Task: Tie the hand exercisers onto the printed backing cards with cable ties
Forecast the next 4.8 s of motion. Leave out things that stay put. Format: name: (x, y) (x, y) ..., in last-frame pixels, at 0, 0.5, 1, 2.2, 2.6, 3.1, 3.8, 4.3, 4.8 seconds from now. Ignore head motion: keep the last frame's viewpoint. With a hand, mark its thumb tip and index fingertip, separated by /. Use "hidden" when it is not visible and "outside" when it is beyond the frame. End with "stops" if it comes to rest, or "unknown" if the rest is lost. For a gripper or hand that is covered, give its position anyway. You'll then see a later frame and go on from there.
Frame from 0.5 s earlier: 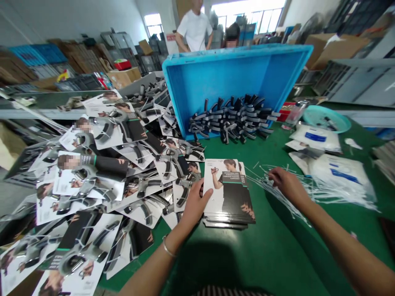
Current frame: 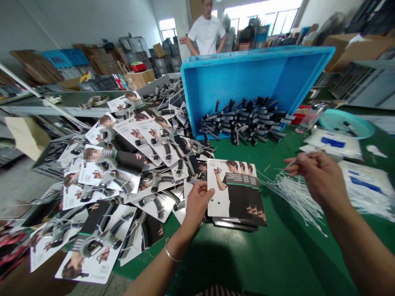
printed backing card: (227, 189) (215, 203) (215, 219) (214, 190) (216, 194) (214, 192) (213, 190) (211, 193) (225, 200)
white cable tie: (297, 162) (236, 183) (228, 205) (232, 182) (229, 182) (224, 184) (218, 187) (217, 189) hidden
left hand: (216, 189)/(212, 184) (204, 200)/(200, 194) (201, 216)/(199, 211) (206, 200)/(210, 191) (205, 210)/(215, 206) (207, 197)/(213, 193) (207, 195)/(210, 191) (205, 192)/(202, 179) (213, 197)/(211, 189)
right hand: (296, 157)/(296, 160) (233, 185)/(234, 183) (226, 206)/(222, 206) (226, 184)/(224, 183) (227, 183)/(226, 183) (223, 184)/(215, 184) (219, 190)/(214, 186) (220, 191)/(215, 192) (274, 189)/(275, 190)

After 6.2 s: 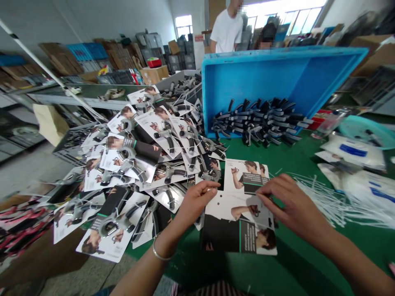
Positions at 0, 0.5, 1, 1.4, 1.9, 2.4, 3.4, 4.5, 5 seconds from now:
printed backing card: (239, 223) (239, 226) (245, 265) (249, 274) (248, 287) outside outside outside (256, 259)
white cable tie: (254, 194) (238, 203) (237, 221) (243, 237) (239, 241) (233, 258) (230, 268) hidden hidden
left hand: (218, 191)/(220, 187) (223, 190)/(226, 187) (224, 205)/(231, 210) (224, 242)/(222, 236) (220, 275)/(226, 279) outside/(226, 293) (226, 274)/(229, 267) (221, 256)/(219, 238) (233, 218)/(229, 202)
right hand: (260, 197)/(259, 198) (249, 205)/(252, 208) (242, 229)/(245, 235) (238, 238)/(240, 243) (235, 243)/(234, 247) (231, 259)/(228, 260) (231, 269)/(229, 264) (228, 273)/(227, 269) (248, 222)/(240, 218)

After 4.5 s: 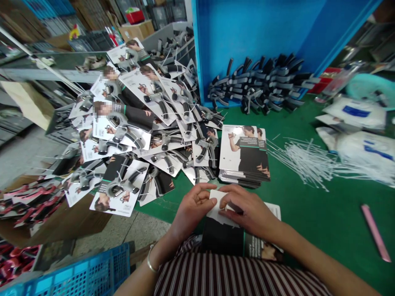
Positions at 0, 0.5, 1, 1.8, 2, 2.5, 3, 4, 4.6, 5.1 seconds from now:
printed backing card: (241, 229) (247, 192) (238, 150) (237, 146) (237, 150) (246, 144) (243, 140) (239, 139) (254, 143) (258, 150)
white cable tie: hidden hidden (218, 198) (208, 206) (251, 149) (266, 109) (242, 132) (257, 109) (257, 105) (257, 128)
left hand: (218, 199)/(216, 189) (228, 162)/(224, 152) (217, 133)/(212, 127) (214, 137)/(213, 137) (217, 131)/(218, 132) (232, 120)/(232, 124) (226, 115)/(227, 118) (227, 119)/(230, 119) (224, 122)/(230, 124) (234, 144)/(242, 146)
right hand: (223, 211)/(223, 209) (242, 166)/(235, 164) (243, 141)/(237, 141) (219, 203)/(216, 204) (253, 147)/(250, 151) (260, 119)/(257, 112) (241, 136)/(234, 133) (251, 120)/(250, 114) (246, 115)/(247, 119) (238, 123)/(240, 127)

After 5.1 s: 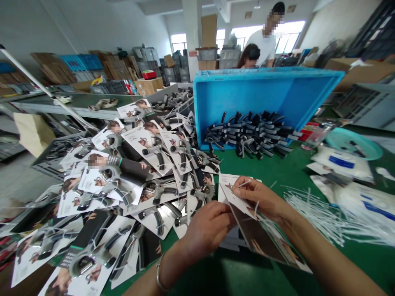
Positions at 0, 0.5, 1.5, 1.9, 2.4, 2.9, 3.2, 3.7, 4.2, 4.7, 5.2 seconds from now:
printed backing card: (259, 230) (273, 235) (243, 252) (235, 248) (236, 260) (226, 205) (240, 216) (245, 217) (249, 226) stops
white cable tie: hidden hidden hidden hidden hidden (227, 206) (242, 223) (245, 224) hidden hidden hidden
white cable tie: (256, 207) (258, 201) (240, 226) (229, 215) (224, 217) (220, 219) (235, 240) (240, 239) (240, 243) stops
grey and black hand exerciser: hidden hidden hidden hidden hidden hidden (244, 145) (255, 162) (263, 185) (250, 212) (245, 216)
grey and black hand exerciser: hidden hidden hidden hidden hidden hidden hidden (244, 166) (255, 174) stops
left hand: (232, 222)/(241, 222) (234, 242)/(250, 227) (228, 222)/(222, 212) (215, 216)/(210, 201) (220, 214)/(222, 205) (214, 213)/(209, 204) (223, 230)/(217, 216) (229, 237)/(219, 213) (224, 208)/(219, 186) (236, 206)/(237, 198) (244, 199)/(247, 197)
right hand: (235, 191)/(237, 191) (235, 202)/(234, 202) (231, 218)/(230, 207) (223, 215)/(225, 216) (221, 220)/(223, 222) (250, 160)/(249, 160) (236, 150)/(239, 150) (249, 169)/(254, 173) (284, 194)/(278, 203) (264, 218)/(260, 225) (247, 223)/(243, 222)

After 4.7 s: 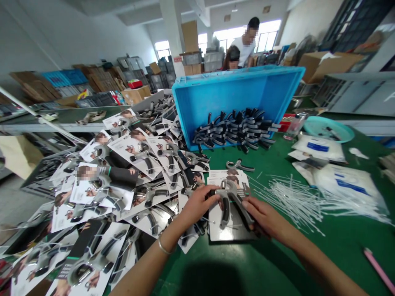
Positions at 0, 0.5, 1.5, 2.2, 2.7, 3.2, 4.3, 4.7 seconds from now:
printed backing card: (231, 209) (231, 209) (231, 209) (231, 209) (231, 209) (231, 209) (231, 209) (219, 213)
grey and black hand exerciser: (232, 200) (228, 205) (225, 207) (226, 207) (225, 208) (224, 208) (222, 210) (218, 204)
left hand: (219, 197)/(221, 190) (227, 190)/(230, 188) (223, 201)/(230, 196) (224, 202)/(229, 197) (222, 199)/(226, 200) (221, 199)/(224, 200) (218, 202)/(219, 205) (240, 235)/(238, 226)
right hand: (243, 203)/(242, 211) (229, 210)/(226, 210) (224, 208)/(227, 212) (225, 206)/(228, 210) (225, 201)/(226, 205) (225, 205)/(227, 208) (225, 201)/(223, 202) (229, 200)/(225, 200)

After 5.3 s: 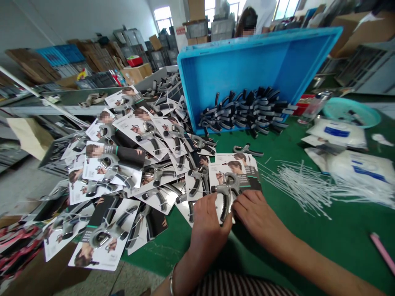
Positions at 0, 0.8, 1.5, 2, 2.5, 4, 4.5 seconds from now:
white cable tie: (226, 213) (222, 204) (227, 206) (224, 202) (227, 191) (227, 196) (226, 196)
left hand: (229, 213)/(220, 194) (220, 205)/(223, 201) (224, 207)/(227, 205) (220, 204)/(220, 202) (226, 199)/(225, 198) stops
right hand: (236, 210)/(235, 213) (225, 204)/(225, 204) (231, 206)/(230, 207) (229, 204)/(226, 204) (231, 192)/(227, 193) (232, 198)/(230, 199) (231, 199)/(230, 199)

